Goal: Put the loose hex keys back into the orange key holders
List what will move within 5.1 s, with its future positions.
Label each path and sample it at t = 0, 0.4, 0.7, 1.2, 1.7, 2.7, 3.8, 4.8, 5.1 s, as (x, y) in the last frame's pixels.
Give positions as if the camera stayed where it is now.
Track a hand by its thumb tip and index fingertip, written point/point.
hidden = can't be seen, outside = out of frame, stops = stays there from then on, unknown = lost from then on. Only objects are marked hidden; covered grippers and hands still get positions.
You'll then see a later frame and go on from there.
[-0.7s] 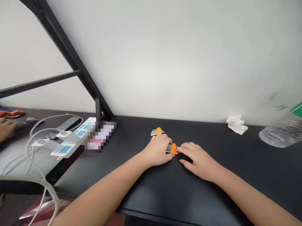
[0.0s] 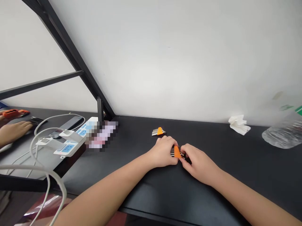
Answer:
bunch of silver hex keys: (173, 152) (175, 154) (175, 154) (178, 156) (187, 147) (192, 148) (192, 149) (196, 148) (196, 148)
left hand: (177, 160)/(178, 149) (177, 157)/(179, 152) (178, 157)/(179, 151) (182, 159)/(180, 153) (179, 157)/(176, 149) (177, 156)/(175, 147) (176, 156)/(176, 147) (181, 153)/(183, 153) (179, 149)/(181, 148)
right hand: (183, 157)/(183, 158) (185, 152)/(186, 156) (185, 151)/(184, 153) (187, 151)/(189, 155) (195, 143)/(197, 148) (201, 142)/(195, 139) (203, 151)/(197, 149) (187, 152)/(189, 158) (192, 147)/(192, 153)

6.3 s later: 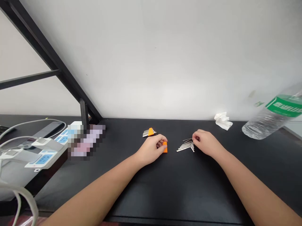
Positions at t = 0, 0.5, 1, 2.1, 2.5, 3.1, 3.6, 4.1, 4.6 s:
largest silver hex key: hidden hidden hidden hidden hidden hidden (181, 154) (176, 155) (175, 152)
left hand: (165, 146)/(167, 144) (165, 145)/(168, 144) (165, 146)/(168, 144) (166, 146)/(168, 144) (166, 146)/(168, 144) (164, 147)/(168, 143) (164, 162)/(173, 146) (166, 158)/(173, 146) (166, 154)/(171, 142)
right hand: (195, 138)/(195, 142) (195, 139)/(194, 142) (196, 141)/(195, 143) (197, 145)/(196, 145) (199, 141)/(197, 142) (194, 147)/(193, 148) (191, 155)/(192, 158) (183, 154)/(178, 158) (184, 152)/(178, 156)

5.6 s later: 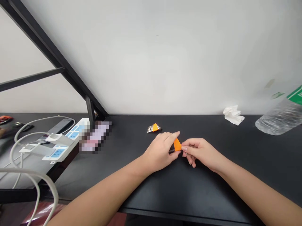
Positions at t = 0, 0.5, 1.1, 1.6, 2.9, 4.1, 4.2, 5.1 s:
orange hex key holder: (177, 145) (179, 146) (173, 142) (173, 142) (178, 146) (174, 143) (172, 141) (177, 147)
large silver hex key: hidden hidden (188, 143) (185, 145) (180, 148) hidden hidden hidden
medium silver hex key: hidden hidden hidden hidden hidden hidden (190, 142) (186, 150)
left hand: (178, 150)/(182, 133) (181, 152)/(182, 136) (174, 147)/(177, 135) (174, 147)/(176, 135) (179, 151)/(181, 138) (174, 149)/(176, 136) (173, 147)/(175, 135) (177, 151)/(181, 140)
right hand: (181, 146)/(184, 155) (182, 148)/(185, 154) (198, 143)/(195, 147) (193, 148)/(195, 151) (183, 146)/(184, 147) (197, 143)/(193, 143) (198, 142)/(196, 145) (194, 155)/(195, 156)

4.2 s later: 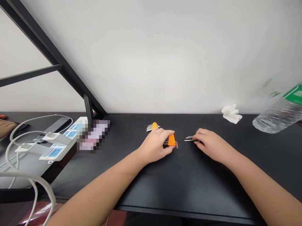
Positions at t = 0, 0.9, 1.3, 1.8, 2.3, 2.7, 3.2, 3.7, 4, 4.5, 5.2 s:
orange hex key holder: (172, 140) (176, 146) (176, 148) (180, 148) (171, 142) (171, 143) (176, 144) (177, 147) (177, 147) (178, 146) (175, 145)
medium silver hex key: (190, 141) (186, 148) (185, 149) (184, 148) hidden hidden hidden hidden hidden hidden hidden
medium silver hex key: hidden hidden hidden hidden hidden (191, 144) (184, 145) (185, 146) (185, 146) (183, 144) hidden
left hand: (172, 146)/(174, 133) (177, 149)/(181, 138) (178, 151)/(182, 140) (180, 150)/(182, 141) (170, 145)/(173, 136) (170, 147)/(174, 136) (176, 148)/(179, 136) (176, 148)/(182, 139) (178, 149)/(183, 139) (178, 148)/(181, 138) (174, 147)/(178, 138)
right hand: (197, 140)/(195, 144) (193, 153)/(194, 154) (191, 151)/(193, 155) (180, 144)/(184, 148) (198, 139)/(194, 140) (199, 145)/(200, 149) (190, 150)/(192, 152) (190, 147)/(192, 151) (187, 145)/(191, 150) (183, 140)/(186, 145) (192, 140)/(189, 140)

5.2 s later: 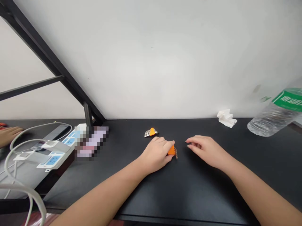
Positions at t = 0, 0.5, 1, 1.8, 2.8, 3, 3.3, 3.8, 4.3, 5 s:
orange hex key holder: (172, 151) (171, 149) (172, 152) (173, 152) (174, 153) (174, 153) (178, 157) (177, 154) (176, 154) (171, 145)
thin silver hex key: hidden (189, 143) (180, 150) (182, 151) (182, 150) (182, 151) (181, 154) (180, 152) hidden hidden
left hand: (171, 153)/(175, 143) (172, 153)/(173, 142) (172, 155)/(176, 144) (173, 154)/(177, 144) (175, 157)/(179, 145) (175, 157)/(179, 145) (177, 158)/(181, 149) (178, 158)/(181, 149) (178, 158)/(181, 149) (169, 154)/(174, 140)
right hand: (188, 146)/(186, 145) (197, 143)/(195, 148) (188, 157)/(188, 157) (188, 155)/(189, 156) (187, 151)/(190, 154) (187, 151)/(191, 155) (180, 149)/(184, 153) (179, 150)/(184, 153) (177, 154)/(182, 159) (194, 143)/(193, 145)

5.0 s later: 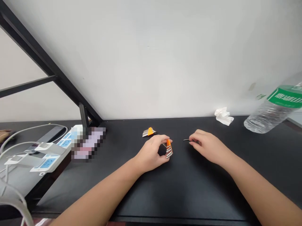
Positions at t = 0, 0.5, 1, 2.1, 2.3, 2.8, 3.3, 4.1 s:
orange hex key holder: (168, 144) (168, 143) (169, 147) (173, 152) (174, 156) (171, 151) (171, 152) (174, 155)
small hex key: hidden (187, 141) (178, 148) (178, 147) hidden hidden hidden hidden
tiny hex key: hidden hidden hidden hidden hidden (186, 140) (186, 148) (178, 148)
left hand: (166, 153)/(172, 139) (166, 153)/(170, 142) (168, 154)/(172, 144) (173, 158)/(176, 146) (174, 161)/(177, 151) (171, 158)/(174, 145) (170, 159)/(173, 146) (174, 159)/(178, 148)
right hand: (191, 142)/(191, 144) (195, 141)/(193, 144) (186, 156)/(186, 156) (178, 147)/(179, 148) (176, 149)/(180, 151) (190, 141)/(191, 144) (194, 151)/(195, 153) (179, 145)/(184, 150)

